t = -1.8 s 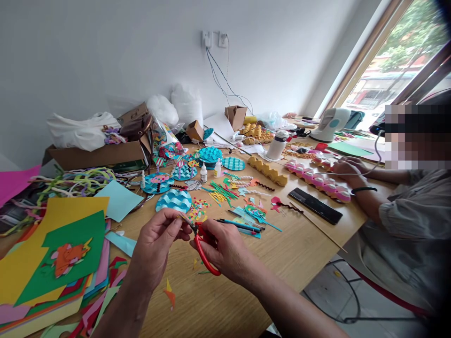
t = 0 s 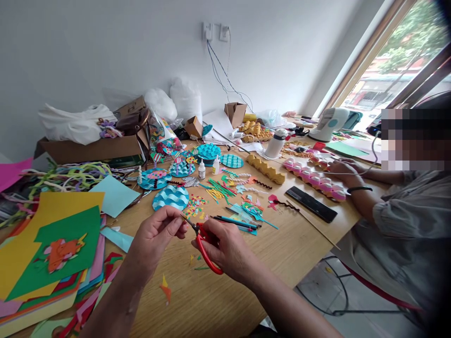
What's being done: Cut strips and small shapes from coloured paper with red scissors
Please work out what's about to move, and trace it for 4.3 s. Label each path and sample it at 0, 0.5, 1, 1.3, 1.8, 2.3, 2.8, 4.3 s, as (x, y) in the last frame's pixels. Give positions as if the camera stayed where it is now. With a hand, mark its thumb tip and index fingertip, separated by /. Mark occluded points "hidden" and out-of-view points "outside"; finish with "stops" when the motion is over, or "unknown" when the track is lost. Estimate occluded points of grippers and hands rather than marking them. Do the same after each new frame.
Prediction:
red scissors: (202, 244) (202, 245) (203, 244) (207, 228) (200, 243) (200, 241) (202, 243) (204, 245)
right hand: (195, 242)/(207, 245) (196, 243)/(206, 246) (193, 243)/(207, 246) (192, 236)/(203, 231) (192, 241)/(199, 239) (193, 240)/(200, 237) (195, 242)/(205, 243) (195, 244)/(207, 246)

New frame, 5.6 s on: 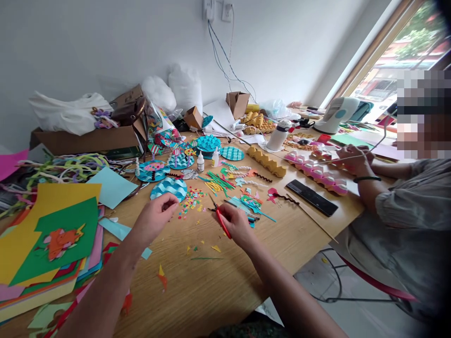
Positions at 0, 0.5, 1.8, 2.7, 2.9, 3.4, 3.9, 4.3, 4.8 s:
red scissors: (220, 217) (228, 212) (230, 211) (200, 210) (199, 213) (196, 235) (195, 237) stops
small yellow paper piece: (178, 202) (190, 201) hidden hidden hidden hidden hidden hidden hidden
left hand: (181, 205)/(180, 208) (189, 205)/(191, 209) (212, 226)/(215, 229) (185, 215)/(186, 215) (184, 214)/(183, 219) (179, 215)/(176, 214) stops
right hand: (212, 214)/(219, 222) (223, 206)/(227, 214) (223, 206)/(227, 213) (190, 213)/(198, 210) (189, 215)/(196, 212) (188, 232)/(198, 234) (189, 233)/(197, 235) (191, 235)/(200, 236) (192, 236)/(202, 238)

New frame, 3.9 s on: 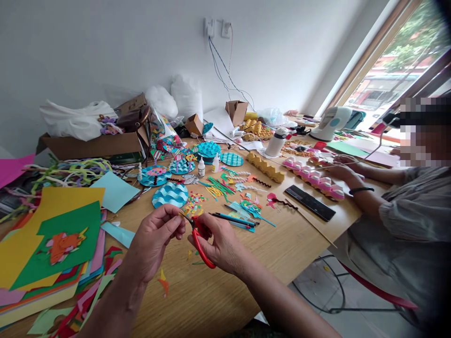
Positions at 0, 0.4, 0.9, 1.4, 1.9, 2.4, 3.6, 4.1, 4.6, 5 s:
left hand: (184, 218)/(182, 217) (185, 219)/(183, 218) (184, 219)/(182, 219) (183, 218)/(181, 218) (185, 218)/(184, 221) (188, 222)/(188, 224) (184, 220)/(183, 220) (183, 219)/(182, 221) (185, 222)/(185, 224) (186, 223)/(187, 226)
right hand: (192, 236)/(200, 237) (194, 237)/(203, 239) (195, 239)/(204, 241) (195, 240)/(208, 242) (196, 241)/(207, 243) (197, 241)/(207, 244) stops

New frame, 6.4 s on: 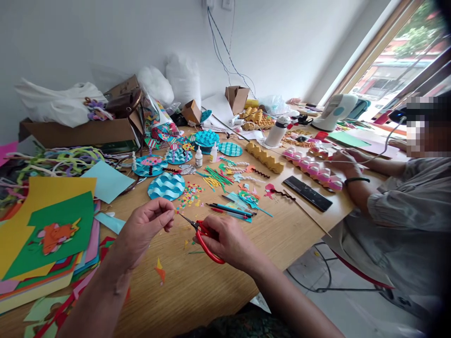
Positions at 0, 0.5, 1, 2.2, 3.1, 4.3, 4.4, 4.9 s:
red scissors: (202, 238) (203, 246) (219, 229) (225, 224) (216, 218) (210, 242) (210, 242) (206, 239)
small yellow paper piece: (175, 211) (190, 199) (190, 198) hidden hidden hidden hidden hidden
yellow paper scrap: hidden hidden (215, 242) (216, 242) (204, 222) (194, 216) stops
left hand: (175, 211)/(174, 213) (192, 203)/(190, 205) (189, 202)/(191, 204) (214, 239)/(219, 238) (201, 223)/(200, 226) (194, 217)/(192, 221) stops
right hand: (197, 237)/(207, 240) (205, 244)/(208, 244) (214, 224)/(217, 228) (218, 217)/(222, 221) (204, 221)/(211, 215) (203, 237)/(210, 240) (201, 239)/(209, 242) (201, 235)/(208, 239)

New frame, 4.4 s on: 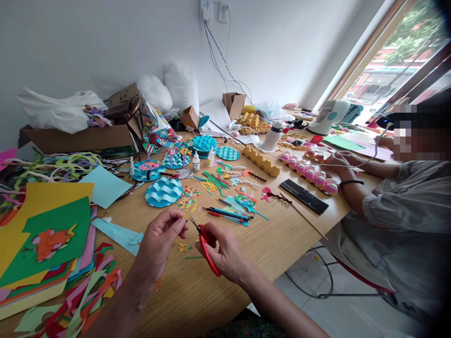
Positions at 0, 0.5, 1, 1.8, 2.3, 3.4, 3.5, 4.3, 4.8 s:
red scissors: (205, 246) (201, 243) (201, 243) (201, 246) (201, 249) (191, 226) (197, 220) (202, 218) (197, 245)
yellow paper scrap: (187, 220) (188, 219) (188, 220) (185, 222) (181, 221) (187, 229) (188, 230) (185, 223) (177, 218)
left hand: (188, 219)/(186, 222) (190, 220)/(188, 222) (190, 223)/(188, 225) (185, 221)/(184, 222) (182, 221)/(180, 223) (188, 234)/(190, 235) (188, 232)/(190, 234) (186, 225)/(185, 226) (179, 218)/(177, 219)
right hand: (197, 243)/(205, 246) (196, 239)/(204, 243) (195, 241)/(204, 246) (197, 244)/(206, 248) (195, 248)/(205, 252) (187, 227)/(191, 226) (188, 225)/(193, 221) (187, 222)/(195, 218) (186, 242)/(197, 247)

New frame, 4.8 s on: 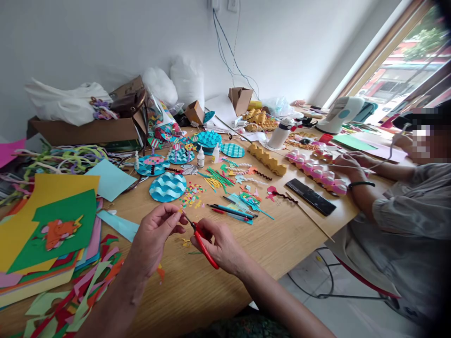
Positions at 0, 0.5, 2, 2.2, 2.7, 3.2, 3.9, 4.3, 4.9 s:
red scissors: (202, 241) (199, 239) (198, 242) (198, 242) (199, 245) (199, 245) (199, 246) (206, 229) (203, 218)
yellow paper scrap: (183, 214) (184, 216) (179, 218) (178, 218) (181, 223) (181, 224) (177, 224) (179, 229) (187, 227)
left hand: (184, 214)/(182, 215) (186, 216)/(184, 217) (181, 218)/(179, 219) (179, 219)/(178, 220) (183, 223)/(183, 224) (183, 225)/(183, 226) (179, 224)/(178, 226) (183, 229)/(179, 232) (187, 228)/(187, 233)
right hand: (191, 238)/(201, 243) (191, 236)/(201, 241) (192, 241)/(203, 246) (192, 242)/(204, 246) (192, 243)/(203, 247) (192, 245)/(204, 249) (193, 246)/(206, 251) (189, 241)/(198, 232) (187, 230)/(195, 219)

